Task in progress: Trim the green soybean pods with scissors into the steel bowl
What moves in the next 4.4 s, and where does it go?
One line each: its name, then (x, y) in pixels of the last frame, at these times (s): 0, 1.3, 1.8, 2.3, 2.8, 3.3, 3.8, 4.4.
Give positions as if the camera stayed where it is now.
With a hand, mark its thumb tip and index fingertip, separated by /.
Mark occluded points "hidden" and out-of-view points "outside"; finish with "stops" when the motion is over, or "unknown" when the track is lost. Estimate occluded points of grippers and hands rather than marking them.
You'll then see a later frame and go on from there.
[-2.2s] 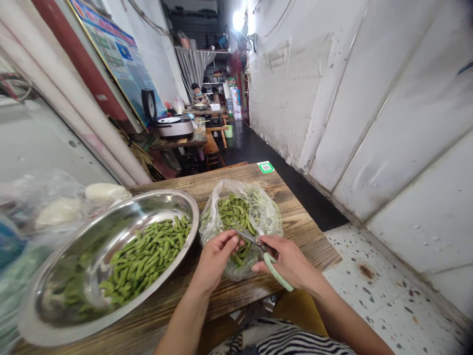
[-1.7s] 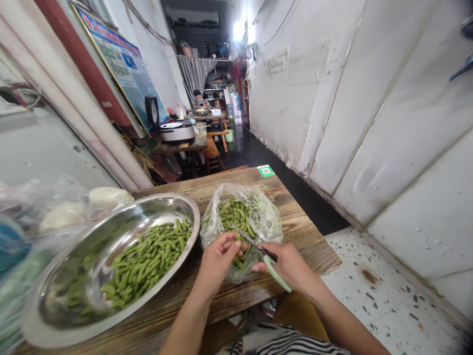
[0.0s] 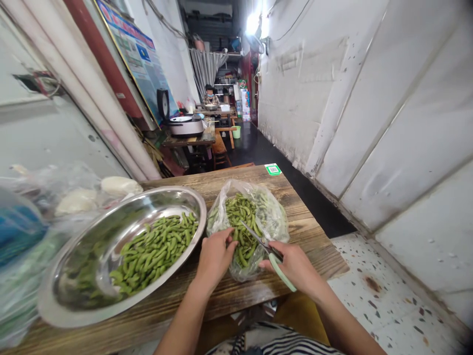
left hand: (235, 240)/(238, 230) (241, 235)/(237, 232) (242, 235)/(237, 231) (193, 225)/(185, 213) (236, 240)/(241, 241) (242, 238)/(242, 233) (245, 237)/(241, 233) (242, 232)/(237, 231)
right hand: (260, 262)/(268, 259) (261, 264)/(263, 251) (258, 269)/(260, 258) (261, 258)/(265, 252) (263, 262)/(266, 252) (260, 268)/(266, 258) (257, 267)/(267, 266) (254, 269)/(261, 261)

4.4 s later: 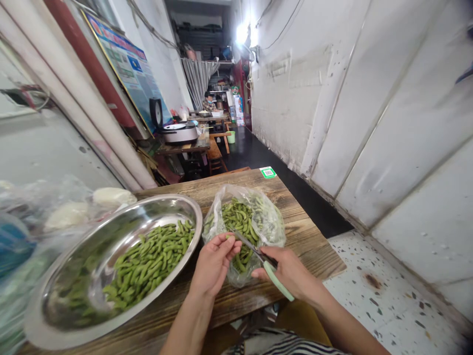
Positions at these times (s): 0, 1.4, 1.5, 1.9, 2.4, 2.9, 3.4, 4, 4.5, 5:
scissors with pale green handles: (263, 259) (264, 258) (263, 258) (265, 256) (262, 258) (263, 259) (265, 249) (270, 249) (266, 254) (263, 255)
left hand: (238, 237)/(233, 236) (236, 246)/(239, 244) (236, 246)/(239, 245) (236, 242)/(235, 242) (235, 239)/(229, 241) (236, 241)/(230, 242) (190, 237)/(184, 230) (237, 242)/(240, 240) stops
right hand: (252, 274)/(259, 265) (255, 276)/(259, 261) (254, 277)/(259, 264) (255, 271)/(262, 265) (252, 277)/(260, 263) (252, 276)/(257, 265) (257, 263)/(266, 261) (261, 259)/(267, 251) (257, 268)/(262, 254) (254, 272)/(260, 254)

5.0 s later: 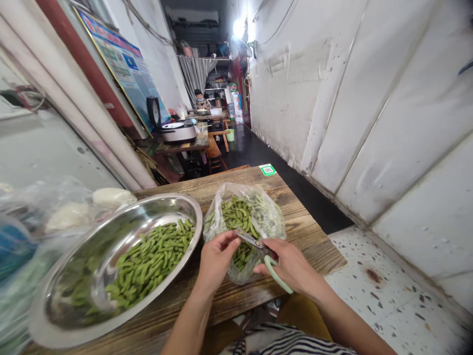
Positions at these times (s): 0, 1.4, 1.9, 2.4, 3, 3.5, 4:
scissors with pale green handles: (264, 252) (263, 256) (270, 244) (271, 245) (269, 243) (267, 248) (265, 253)
left hand: (240, 239)/(240, 236) (240, 237)/(236, 238) (197, 230)/(197, 223) (247, 230)/(248, 229) (239, 232)/(239, 229) (239, 235)/(241, 230) (240, 236)/(239, 235)
right hand: (255, 269)/(260, 251) (253, 270)/(263, 266) (262, 253)/(268, 251) (263, 256)/(270, 252) (261, 256)/(268, 250) (258, 262)/(267, 256) (255, 264)/(265, 264)

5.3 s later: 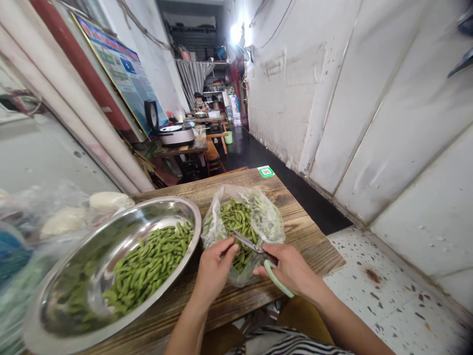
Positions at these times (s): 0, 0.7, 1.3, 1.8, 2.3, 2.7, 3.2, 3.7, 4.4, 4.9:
scissors with pale green handles: (263, 255) (269, 244) (266, 250) (264, 254) (264, 256) (267, 249) (266, 255) (263, 258) (267, 250) (271, 248)
green soybean pod: hidden hidden (237, 232) (237, 238) (237, 239) (232, 241) (236, 240) (235, 241) hidden hidden
left hand: (238, 245)/(240, 239) (236, 239)/(239, 236) (238, 236)/(237, 233) (240, 240)/(240, 239) (240, 242)/(238, 239) (239, 240)/(233, 241) (240, 244)/(242, 242) (238, 245)/(237, 239) (206, 237)/(202, 227) (238, 229)/(241, 229)
right hand: (256, 269)/(264, 265) (264, 254)/(269, 245) (259, 262)/(263, 249) (256, 269)/(262, 255) (255, 269)/(265, 265) (259, 262)/(263, 254) (256, 271)/(266, 261) (252, 277)/(262, 265) (258, 263)/(266, 261) (263, 260)/(269, 254)

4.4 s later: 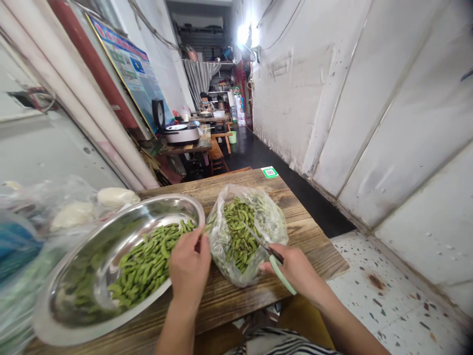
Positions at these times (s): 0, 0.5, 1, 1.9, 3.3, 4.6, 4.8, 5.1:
scissors with pale green handles: (269, 251) (274, 249) (268, 253) (269, 249) (268, 249) (281, 245) (276, 248) (273, 253)
left hand: (209, 236)/(205, 226) (241, 229)/(243, 229) (245, 237)/(246, 237) (246, 234)/(245, 234) (246, 236)/(243, 241) (249, 231)/(250, 231) (248, 237)/(246, 230) (246, 240)/(244, 233)
right hand: (260, 264)/(268, 262) (265, 261)/(271, 255) (260, 266)/(266, 257) (261, 260)/(269, 257) (258, 263)/(273, 265) (272, 254)/(278, 255) (267, 259)/(273, 256) (265, 267)/(271, 262)

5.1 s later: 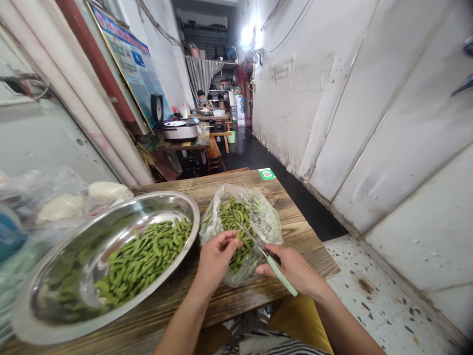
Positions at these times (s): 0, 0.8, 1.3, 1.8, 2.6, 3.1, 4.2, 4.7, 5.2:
left hand: (240, 240)/(239, 233) (237, 236)/(231, 235) (239, 238)/(231, 240) (217, 227)/(218, 223) (242, 233)/(243, 233) (237, 236)/(240, 235) (240, 233)/(238, 232) (240, 237)/(240, 244) (243, 243)/(239, 255)
right hand: (257, 268)/(264, 263) (254, 269)/(262, 265) (251, 272)/(262, 274) (258, 258)/(262, 255) (258, 263)/(262, 258) (257, 268)/(260, 253) (256, 265)/(262, 257) (258, 264)/(264, 258) (257, 266)/(263, 261)

